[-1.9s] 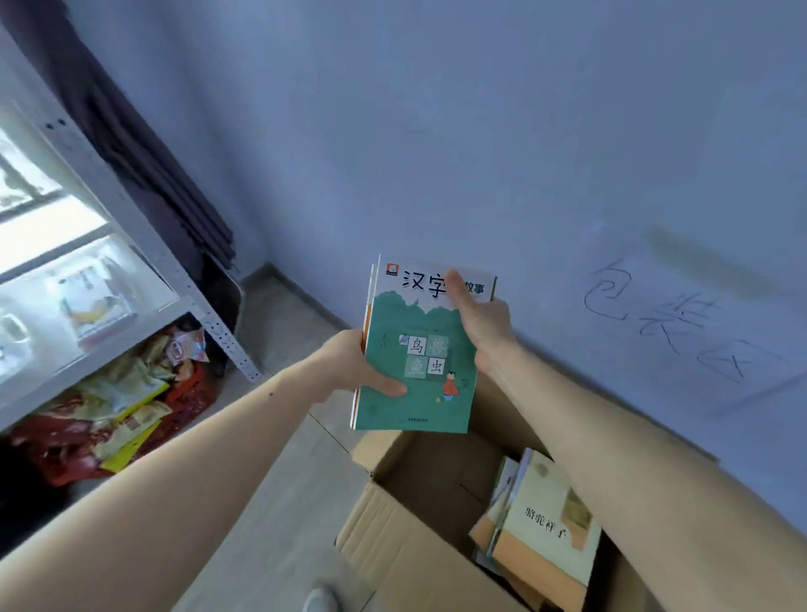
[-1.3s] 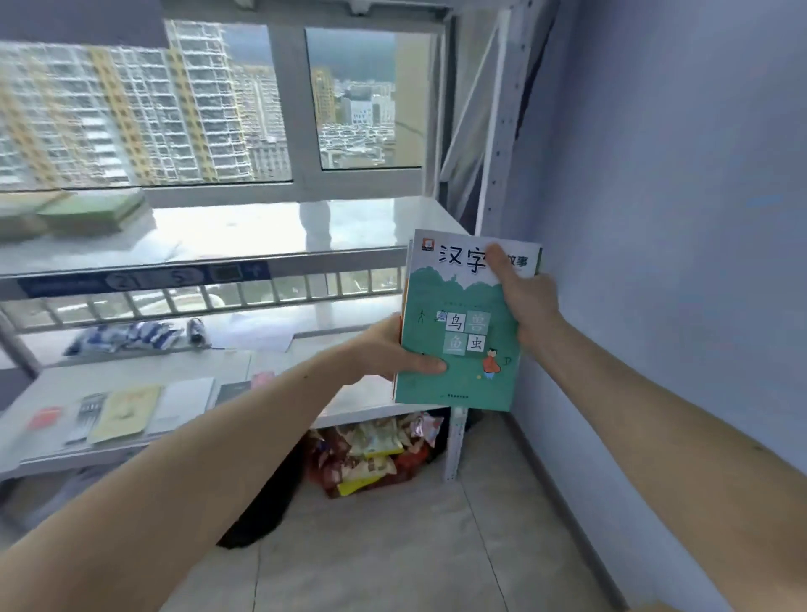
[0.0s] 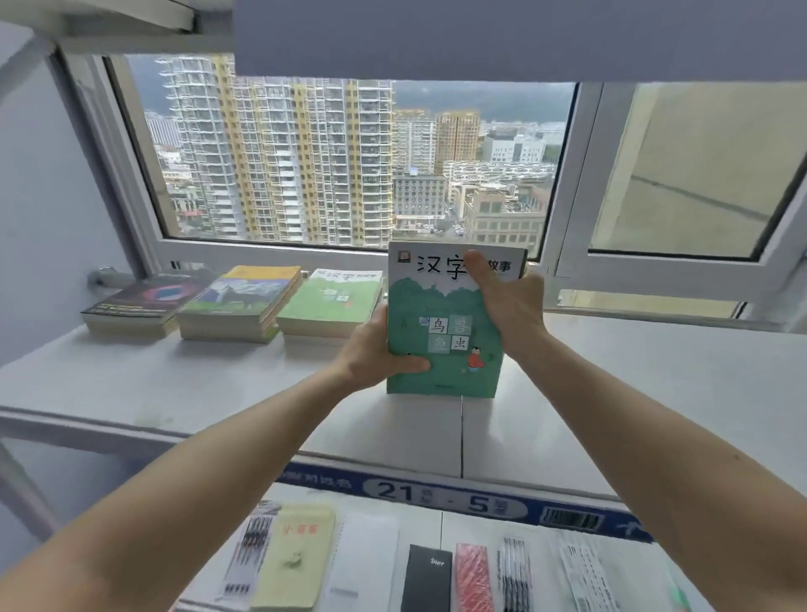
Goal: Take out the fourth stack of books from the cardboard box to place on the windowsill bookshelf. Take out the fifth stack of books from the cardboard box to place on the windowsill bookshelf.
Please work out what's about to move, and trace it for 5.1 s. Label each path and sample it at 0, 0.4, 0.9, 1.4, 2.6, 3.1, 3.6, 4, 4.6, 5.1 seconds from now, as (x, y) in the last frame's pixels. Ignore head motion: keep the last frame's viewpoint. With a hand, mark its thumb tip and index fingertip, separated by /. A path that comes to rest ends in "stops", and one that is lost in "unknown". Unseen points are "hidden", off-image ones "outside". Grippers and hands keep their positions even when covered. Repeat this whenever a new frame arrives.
teal-covered book stack (汉字的故事): (450, 321) (444, 320) (433, 317) (430, 316) hidden hidden hidden hidden hidden hidden
left hand: (426, 368)/(409, 312) (427, 372)/(419, 327) (420, 322)/(403, 321) (422, 326)/(400, 316) outside unknown
right hand: (461, 251)/(476, 270) (449, 270)/(465, 278) (430, 275)/(453, 301) (431, 286)/(466, 298) outside unknown

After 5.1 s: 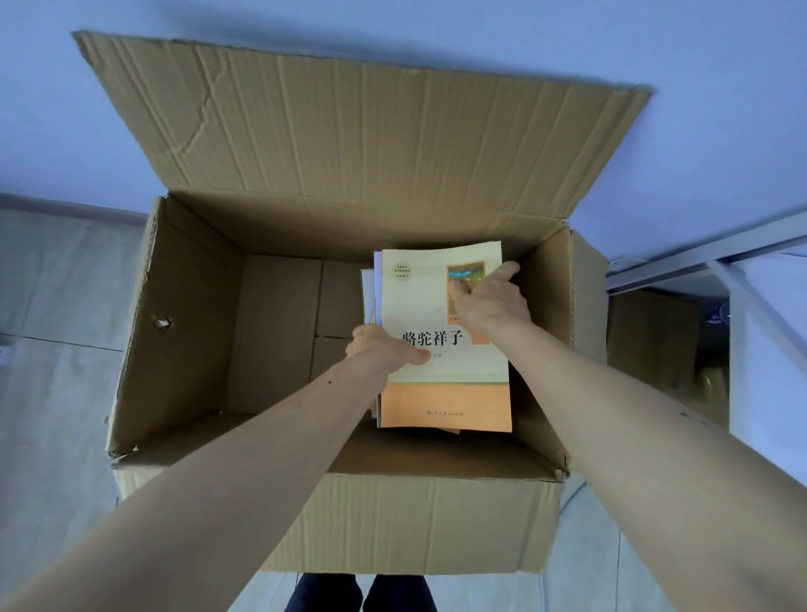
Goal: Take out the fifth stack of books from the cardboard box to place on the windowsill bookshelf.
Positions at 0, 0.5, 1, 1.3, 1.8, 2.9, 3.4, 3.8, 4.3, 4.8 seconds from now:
cream and orange book stack (骆驼祥子): (443, 337) (391, 336) hidden hidden hidden hidden hidden hidden hidden hidden
left hand: (428, 356)/(375, 342) (353, 374)/(333, 364) unknown
right hand: (460, 279)/(508, 269) (379, 236)/(433, 257) unknown

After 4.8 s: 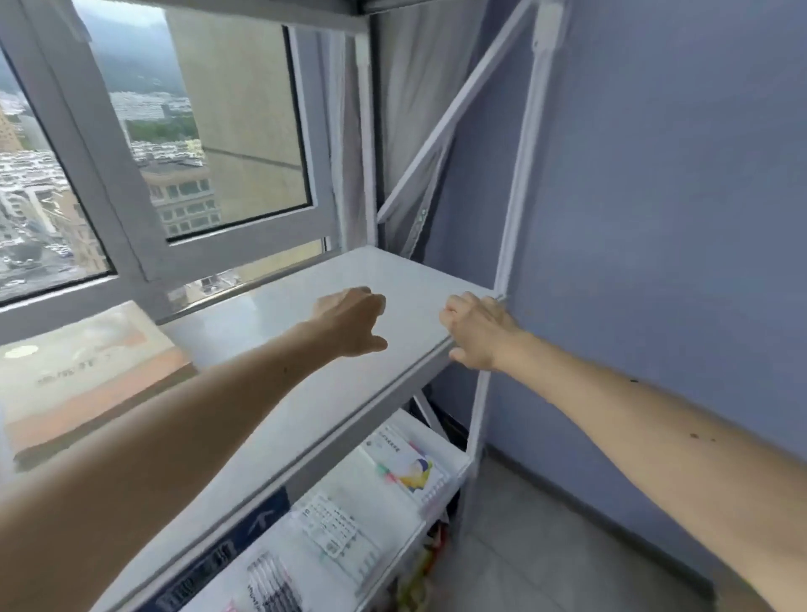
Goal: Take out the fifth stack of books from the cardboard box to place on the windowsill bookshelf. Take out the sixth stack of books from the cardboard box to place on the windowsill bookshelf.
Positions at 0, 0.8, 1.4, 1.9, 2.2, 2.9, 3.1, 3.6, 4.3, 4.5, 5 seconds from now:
cream and orange book stack with blue picture (海底两万里): outside outside outside outside outside outside outside outside (509, 372) (400, 307) (303, 266)
left hand: (382, 340)/(371, 315) outside outside outside outside outside outside outside (507, 448)/(465, 425) (397, 375)/(356, 355) (299, 342)/(225, 315)
right hand: (449, 349)/(450, 323) outside outside outside outside outside outside outside (458, 282)/(459, 296) (367, 230)/(373, 241) (298, 221)/(316, 206)

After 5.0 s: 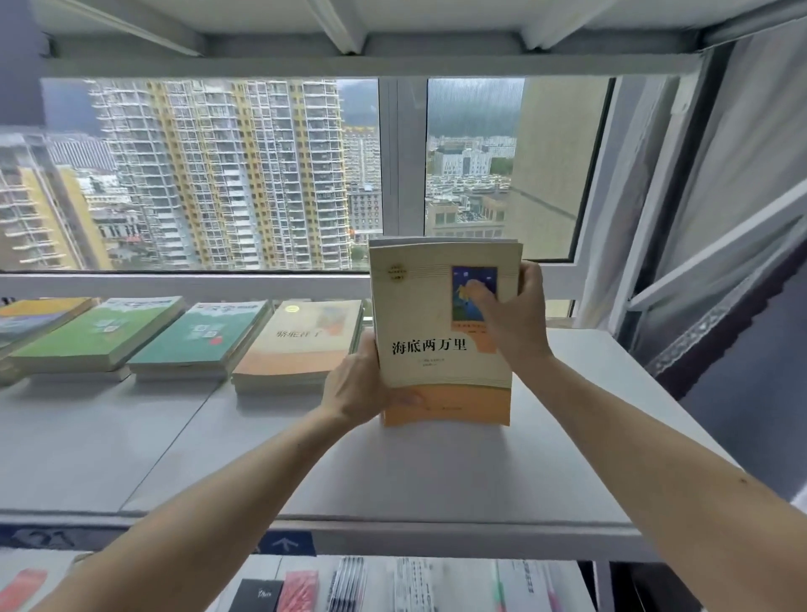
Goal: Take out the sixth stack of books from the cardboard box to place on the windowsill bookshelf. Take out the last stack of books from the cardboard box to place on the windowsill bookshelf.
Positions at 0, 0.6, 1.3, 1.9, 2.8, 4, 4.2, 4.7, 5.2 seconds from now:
cream and orange book stack with blue picture (海底两万里): (445, 332) (444, 332) (421, 345) (415, 342) (407, 341) stops
left hand: (422, 402)/(381, 344) (425, 406)/(406, 357) (403, 366)/(376, 348) (402, 366)/(377, 348) (642, 534)/(634, 482) unknown
right hand: (468, 284)/(497, 274) (465, 285)/(472, 290) (424, 301)/(430, 322) (423, 308)/(450, 316) outside unknown

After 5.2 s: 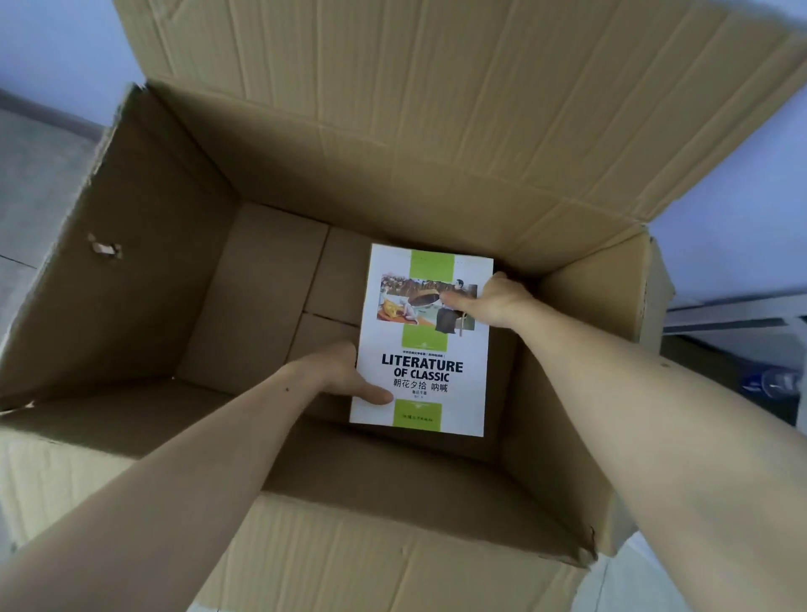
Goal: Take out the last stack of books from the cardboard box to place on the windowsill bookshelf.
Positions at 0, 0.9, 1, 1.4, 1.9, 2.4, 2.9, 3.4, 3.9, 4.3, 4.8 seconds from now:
white and green Literature of Classic book stack: (424, 341) (419, 332) (401, 309) hidden hidden hidden hidden hidden hidden hidden hidden
left hand: (390, 400)/(382, 374) (384, 377)/(368, 368) (355, 376)/(345, 357) unknown
right hand: (436, 295)/(486, 295) (420, 233)/(443, 264) (407, 178)/(435, 226) unknown

